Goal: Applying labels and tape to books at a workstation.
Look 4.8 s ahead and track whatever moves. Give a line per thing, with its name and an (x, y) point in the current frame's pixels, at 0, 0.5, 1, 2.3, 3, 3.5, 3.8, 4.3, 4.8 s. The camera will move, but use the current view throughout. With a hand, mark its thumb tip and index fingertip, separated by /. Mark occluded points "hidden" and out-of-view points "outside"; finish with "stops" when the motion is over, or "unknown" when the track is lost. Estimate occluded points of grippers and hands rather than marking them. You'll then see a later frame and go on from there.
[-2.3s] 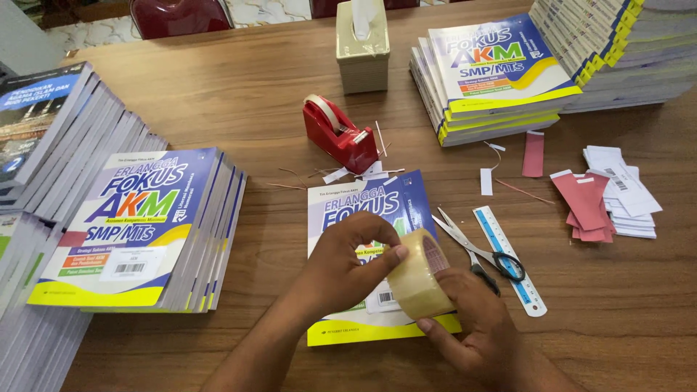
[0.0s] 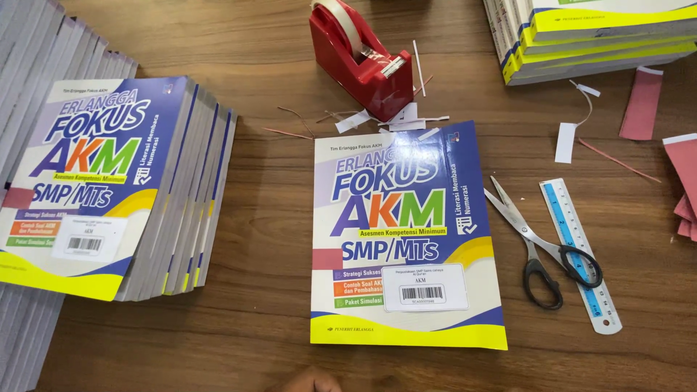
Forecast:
roll of clear packing tape: hidden hidden (463, 375) (507, 314) (508, 302) stops

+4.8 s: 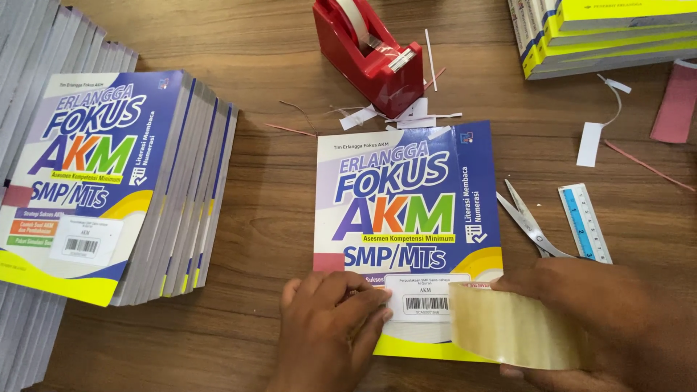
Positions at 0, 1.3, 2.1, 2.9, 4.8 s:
roll of clear packing tape: (514, 326) (547, 311) (547, 295) (538, 278) (563, 291)
black-handled scissors: (536, 232) (536, 232) (536, 232) (555, 228) hidden
left hand: (387, 314)/(386, 298) outside/(441, 273) outside/(467, 277) outside/(482, 287) (542, 280)/(551, 277)
right hand: (518, 372)/(498, 289) (560, 343)/(566, 272) (571, 314)/(581, 275) (605, 310)/(610, 279) unknown

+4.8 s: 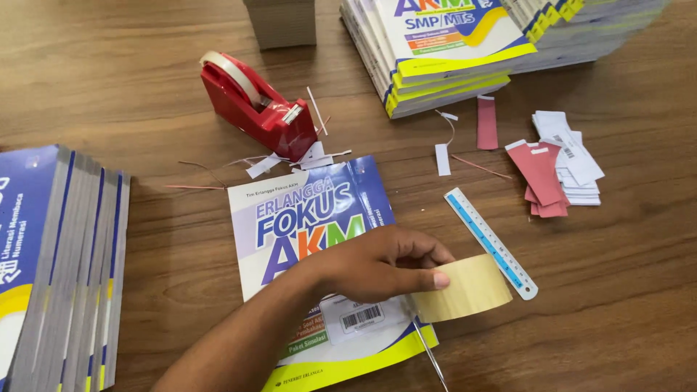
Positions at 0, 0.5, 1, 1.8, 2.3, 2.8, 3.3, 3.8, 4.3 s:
roll of clear packing tape: (462, 289) (462, 288) (461, 291) (461, 289) (466, 257) (455, 222) (345, 268) (319, 350) (324, 336)
black-handled scissors: hidden hidden (438, 356) (440, 356) (437, 353) (492, 349) (489, 278) (435, 190) (426, 196)
left hand: (443, 283)/(449, 278) (439, 281)/(453, 272) (446, 284)/(457, 279) (446, 282)/(456, 275) (436, 255)/(455, 244) (429, 233)/(442, 218) (360, 318)/(365, 300) outside/(330, 349) (363, 374)/(346, 287)

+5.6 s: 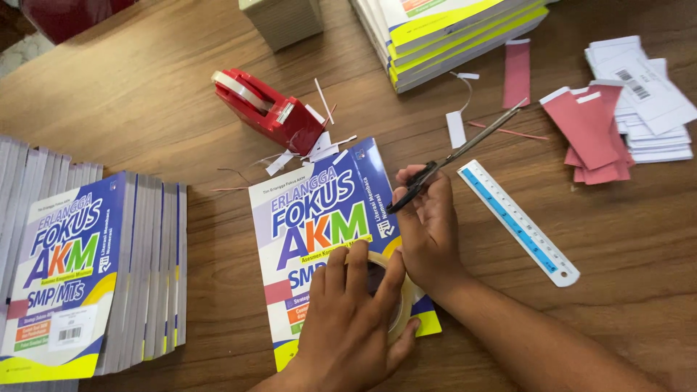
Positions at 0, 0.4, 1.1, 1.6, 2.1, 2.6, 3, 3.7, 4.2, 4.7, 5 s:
roll of clear packing tape: (376, 296) (309, 299) (321, 293) (340, 295) (275, 217) stops
black-handled scissors: (449, 159) (448, 158) (427, 170) (430, 167) (364, 201) stops
left hand: (416, 321)/(397, 253) (338, 325)/(310, 252) (336, 334)/(350, 282) (359, 334)/(368, 266) (326, 266)/(294, 221) (327, 373)/(292, 300) (325, 366)/(280, 294) (340, 356)/(284, 282) (345, 348)/(333, 302) (347, 341)/(348, 328) (350, 357)/(344, 341)
right hand: (397, 200)/(405, 174) (401, 197)/(408, 177) (382, 214)/(391, 184) (386, 213)/(401, 171) (378, 233)/(395, 208) (365, 385)/(344, 304) (382, 359)/(379, 285) (355, 361)/(336, 302) (405, 352)/(394, 273) (405, 346)/(382, 319) (374, 361)/(351, 324)

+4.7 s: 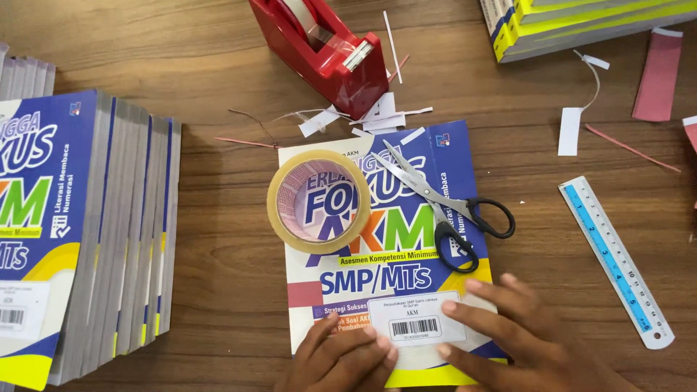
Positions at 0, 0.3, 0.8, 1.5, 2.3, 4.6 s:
roll of clear packing tape: (318, 201) (318, 201) (318, 201) (373, 190) (541, 177) (530, 169)
black-handled scissors: (441, 201) (441, 201) (441, 201) (555, 181) (601, 169) hidden
Fokus AKM book with barcode label: (387, 250) (387, 250) (387, 250) (387, 250) (387, 250) (351, 188)
blue and white ruler: (615, 261) (615, 261) (615, 261) (615, 261) (598, 292) hidden
left hand: (384, 365)/(393, 354) outside/(391, 374) outside (438, 262)/(364, 158) (602, 265)/(552, 131) outside
right hand: (461, 387)/(443, 354) outside/(408, 359) (461, 309)/(506, 226) (555, 241)/(596, 187) (596, 241)/(657, 169) (436, 240)/(433, 219)

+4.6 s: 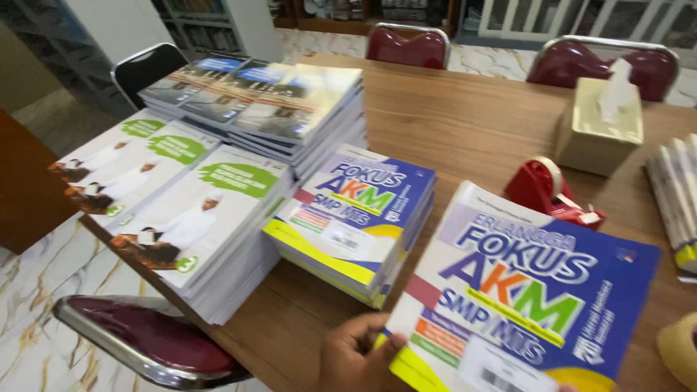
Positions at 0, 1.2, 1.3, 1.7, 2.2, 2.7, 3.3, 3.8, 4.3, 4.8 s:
Fokus AKM book with barcode label: (523, 299) (353, 217) (346, 206) stops
left hand: (402, 339)/(402, 326) (314, 258)/(303, 234) (317, 257)/(295, 231) (557, 347)/(534, 296) outside outside/(696, 270) (530, 237)/(637, 285) outside (564, 380)/(515, 382) outside
right hand: (571, 388)/(572, 368) (394, 277)/(411, 234) (414, 297)/(428, 249) (541, 357)/(545, 299) outside outside outside outside outside outside

